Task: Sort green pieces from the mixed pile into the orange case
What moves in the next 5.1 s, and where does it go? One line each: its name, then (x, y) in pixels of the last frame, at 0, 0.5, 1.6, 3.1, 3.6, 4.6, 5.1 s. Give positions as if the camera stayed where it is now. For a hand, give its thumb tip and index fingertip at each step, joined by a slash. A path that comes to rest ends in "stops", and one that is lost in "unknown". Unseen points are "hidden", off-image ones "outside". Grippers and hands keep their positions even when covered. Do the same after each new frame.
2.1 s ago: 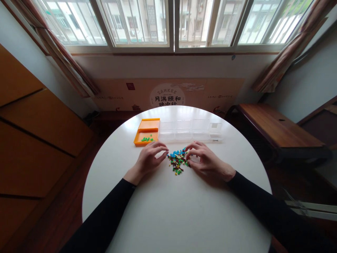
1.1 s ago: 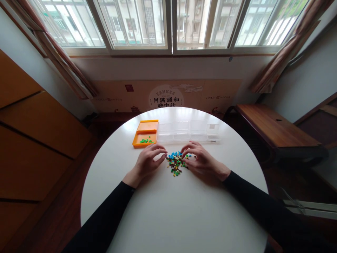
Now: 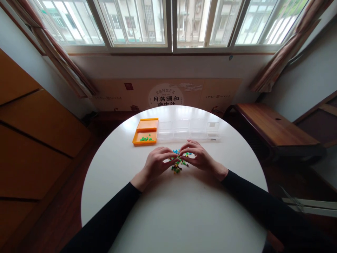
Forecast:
small green piece: (178, 157) (177, 157) (143, 139) hidden hidden hidden hidden
left hand: (177, 160)/(178, 157) (177, 161)/(177, 159) (142, 138)/(140, 140) (173, 157)/(173, 154) (178, 159)/(179, 157) stops
right hand: (180, 158)/(180, 157) (179, 159)/(180, 159) (185, 153)/(183, 154) (183, 153)/(184, 155) (180, 156)/(181, 159) stops

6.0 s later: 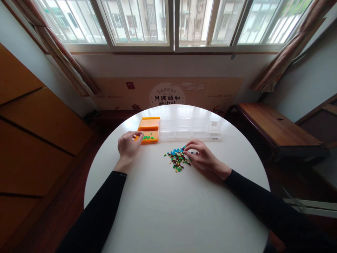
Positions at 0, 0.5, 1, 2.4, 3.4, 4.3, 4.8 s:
small green piece: hidden hidden hidden (182, 156) (178, 153) (143, 134) hidden
left hand: (142, 135)/(141, 135) (147, 135)/(148, 135) (170, 155)/(170, 156) (182, 159)/(181, 157) (178, 155)/(178, 154) (142, 136)/(141, 135) (146, 136)/(144, 136)
right hand: (185, 153)/(185, 154) (188, 150)/(187, 152) (195, 158)/(193, 158) (185, 157)/(185, 158) (184, 156)/(184, 157) (187, 153)/(187, 154) (193, 151)/(189, 151)

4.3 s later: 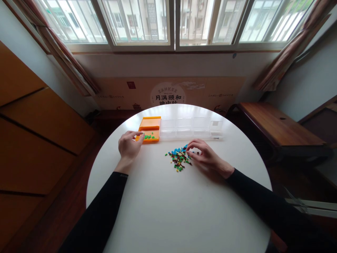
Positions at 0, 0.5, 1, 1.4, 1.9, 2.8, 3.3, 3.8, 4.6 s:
small green piece: hidden hidden hidden hidden (185, 149) (177, 148) (155, 135) (144, 133) hidden
left hand: (143, 135)/(142, 134) (147, 136)/(146, 135) (173, 154)/(174, 152) (172, 153)/(173, 152) (179, 154)/(179, 151) (176, 151)/(176, 149) (153, 136)/(153, 136) (143, 135)/(143, 134) (174, 149)/(175, 148)

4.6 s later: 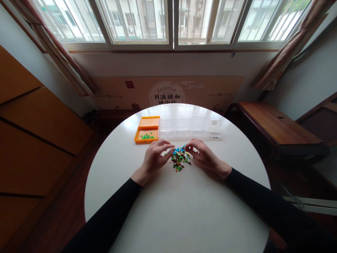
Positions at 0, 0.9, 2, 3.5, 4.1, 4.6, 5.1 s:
small green piece: (185, 149) (182, 154) (175, 147) hidden hidden hidden hidden
left hand: (173, 149)/(174, 148) (182, 156)/(183, 155) (174, 147)/(173, 148) (170, 159)/(172, 159) (173, 161)/(174, 159) (173, 160)/(174, 159) (177, 156)/(177, 153)
right hand: (186, 150)/(186, 152) (184, 154)/(186, 154) (186, 153)/(188, 153) (188, 161)/(187, 162) (188, 160)/(187, 162) (187, 153)/(186, 155) (185, 153)/(187, 151)

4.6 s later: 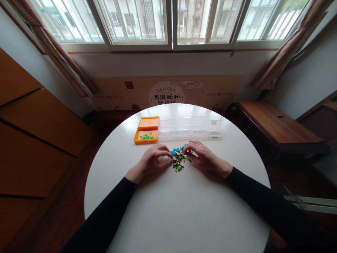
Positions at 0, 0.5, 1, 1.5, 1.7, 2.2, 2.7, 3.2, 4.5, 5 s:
small green piece: (184, 151) (183, 153) (180, 153) (178, 153) (177, 151) (146, 135) hidden hidden hidden hidden
small green piece: hidden hidden hidden hidden hidden hidden hidden hidden (180, 154) (155, 137)
left hand: (172, 160)/(173, 160) (177, 156)/(177, 154) (179, 155)/(179, 155) (178, 155)/(178, 154) (175, 152)/(176, 152) (145, 135)/(145, 136) (164, 149)/(165, 149) (164, 154)/(164, 156) (178, 156)/(178, 156) (154, 138)/(154, 139)

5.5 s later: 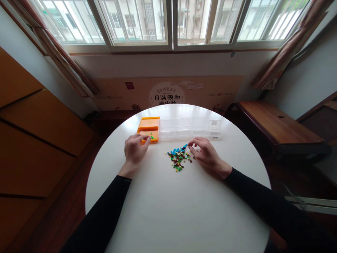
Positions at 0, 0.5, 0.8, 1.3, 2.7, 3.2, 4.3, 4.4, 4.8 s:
small green piece: hidden hidden hidden hidden (176, 151) (155, 138) hidden hidden hidden
left hand: (149, 138)/(149, 138) (171, 153)/(172, 152) (170, 152)/(171, 151) (170, 152)/(171, 151) (176, 152)/(176, 153) (154, 138)/(154, 139) (170, 158)/(173, 156) stops
right hand: (190, 147)/(189, 148) (189, 148)/(184, 146) (189, 149)/(186, 149) (189, 148)/(188, 150) (185, 152)/(184, 152) (185, 154)/(184, 153) (185, 159)/(182, 158) (184, 159)/(181, 159) (181, 161)/(180, 161)

